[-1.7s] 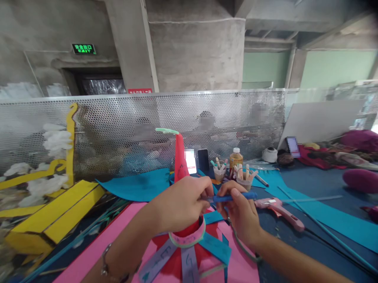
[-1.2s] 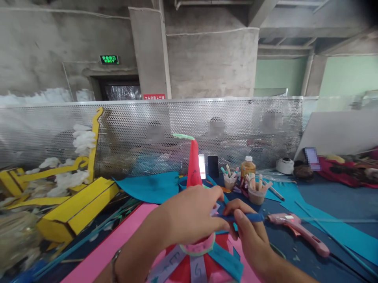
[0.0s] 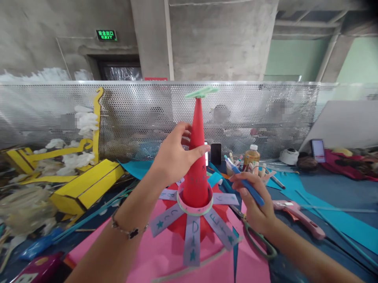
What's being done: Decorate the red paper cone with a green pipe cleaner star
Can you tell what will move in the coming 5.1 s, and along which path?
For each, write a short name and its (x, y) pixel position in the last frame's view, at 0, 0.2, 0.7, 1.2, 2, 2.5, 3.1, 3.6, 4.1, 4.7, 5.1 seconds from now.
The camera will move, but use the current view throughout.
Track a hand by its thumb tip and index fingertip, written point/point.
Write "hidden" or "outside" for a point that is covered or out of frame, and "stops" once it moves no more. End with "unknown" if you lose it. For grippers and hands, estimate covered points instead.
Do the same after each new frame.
red paper cone craft with green star and lettered strips: (197, 175) (195, 175) (200, 185) (201, 188) (199, 192) (199, 192) (199, 188) (200, 189) (201, 190) (199, 190) (197, 175)
blue marker pen: (247, 185) (243, 185) (246, 183) (242, 187) (241, 187) (240, 191) (237, 190) (234, 196) (234, 197) (230, 200) (237, 190)
left hand: (208, 146)/(197, 134) (207, 146)/(194, 136) (211, 147)/(197, 143) (206, 156)/(204, 155) (210, 158)/(199, 162) (201, 164)/(201, 157) (196, 152)/(201, 154) (197, 152)/(201, 153) (197, 152)/(200, 152) (202, 169)/(201, 166) (199, 155)/(196, 148)
right hand: (241, 188)/(236, 179) (238, 189)/(232, 181) (242, 187)/(235, 178) (236, 188)/(230, 183) (235, 188)/(228, 185) (232, 190)/(226, 186) (231, 193)/(225, 190) (228, 197)/(221, 194) (228, 197)/(222, 195) (226, 200)/(220, 199) (231, 189)/(226, 189)

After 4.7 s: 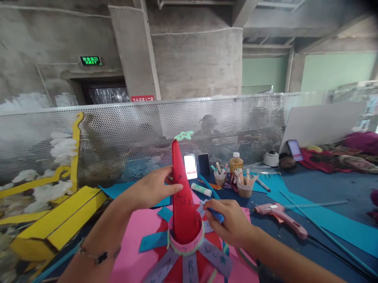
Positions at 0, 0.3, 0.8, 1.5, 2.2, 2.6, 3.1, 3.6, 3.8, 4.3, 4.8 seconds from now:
red paper cone craft with green star and lettered strips: (183, 207) (180, 191) (181, 183) (183, 195) (184, 193) (180, 189) (186, 199) stops
blue marker pen: (214, 213) (220, 201) (224, 202) (217, 222) (219, 213) (219, 223) (213, 244) stops
left hand: (183, 185)/(183, 181) (180, 171)/(178, 164) unknown
right hand: (210, 213)/(205, 213) (214, 200)/(210, 201) (216, 202)/(212, 206) (200, 220)/(203, 232) (205, 208)/(202, 206) (205, 218)/(200, 214) (201, 238)/(196, 239) (198, 237)/(191, 234) (199, 238)/(191, 235) (197, 240)/(188, 238) (196, 238)/(191, 237)

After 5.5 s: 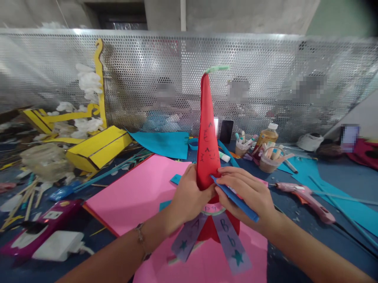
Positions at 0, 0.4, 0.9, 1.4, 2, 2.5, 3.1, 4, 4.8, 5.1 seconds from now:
blue marker pen: (236, 199) (236, 199) (237, 199) (238, 198) (240, 199) (242, 198) (242, 198) (246, 194) (244, 196) (244, 196)
right hand: (220, 190)/(217, 185) (220, 189)/(216, 185) (221, 188)/(216, 187) (224, 186)/(220, 186) (225, 187)/(221, 188) (227, 187)/(222, 188) (226, 185)/(224, 187) (228, 185)/(226, 184) (228, 185)/(225, 185) (229, 186)/(226, 188)

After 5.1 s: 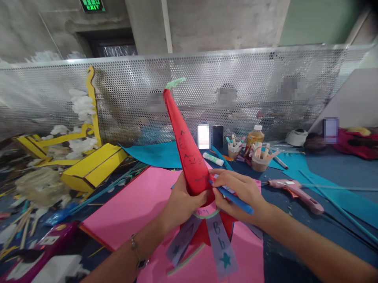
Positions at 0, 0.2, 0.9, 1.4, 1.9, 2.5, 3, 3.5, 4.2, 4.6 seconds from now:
blue marker pen: (232, 197) (232, 196) (227, 206) (217, 202) (217, 200) (218, 198) (218, 198) (221, 201) (237, 201) (217, 203)
right hand: (218, 188)/(215, 190) (218, 189)/(214, 191) (214, 199)/(207, 196) (208, 200)/(200, 195) (208, 198)/(200, 193) (208, 196)/(201, 189) (209, 197)/(199, 192) (211, 197)/(201, 196) (223, 193)/(217, 193) (207, 201)/(204, 198)

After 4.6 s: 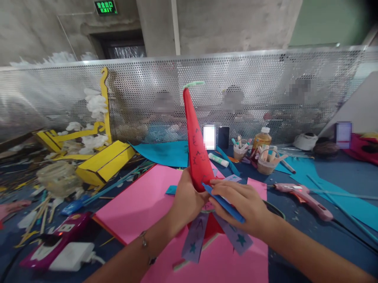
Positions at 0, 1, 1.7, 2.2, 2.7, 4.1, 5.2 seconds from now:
blue marker pen: (224, 203) (225, 204) (224, 202) (227, 203) (227, 203) (240, 192) (242, 194)
right hand: (214, 200)/(211, 197) (215, 201)/(212, 199) (215, 198)/(212, 198) (216, 199)/(215, 201) (217, 198)/(214, 199) (229, 189)/(228, 191) (230, 189)/(229, 192)

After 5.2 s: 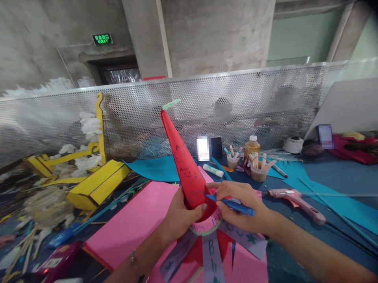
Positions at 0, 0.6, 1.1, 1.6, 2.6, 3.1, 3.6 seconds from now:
blue marker pen: (231, 204) (233, 201) (230, 204) (232, 204) (223, 205) (224, 207) (228, 201)
right hand: (220, 201)/(219, 204) (222, 199)/(223, 203) (218, 201)/(219, 206) (221, 203)/(223, 207) (213, 206)/(211, 206) (215, 207)/(213, 208) (218, 201)/(217, 202)

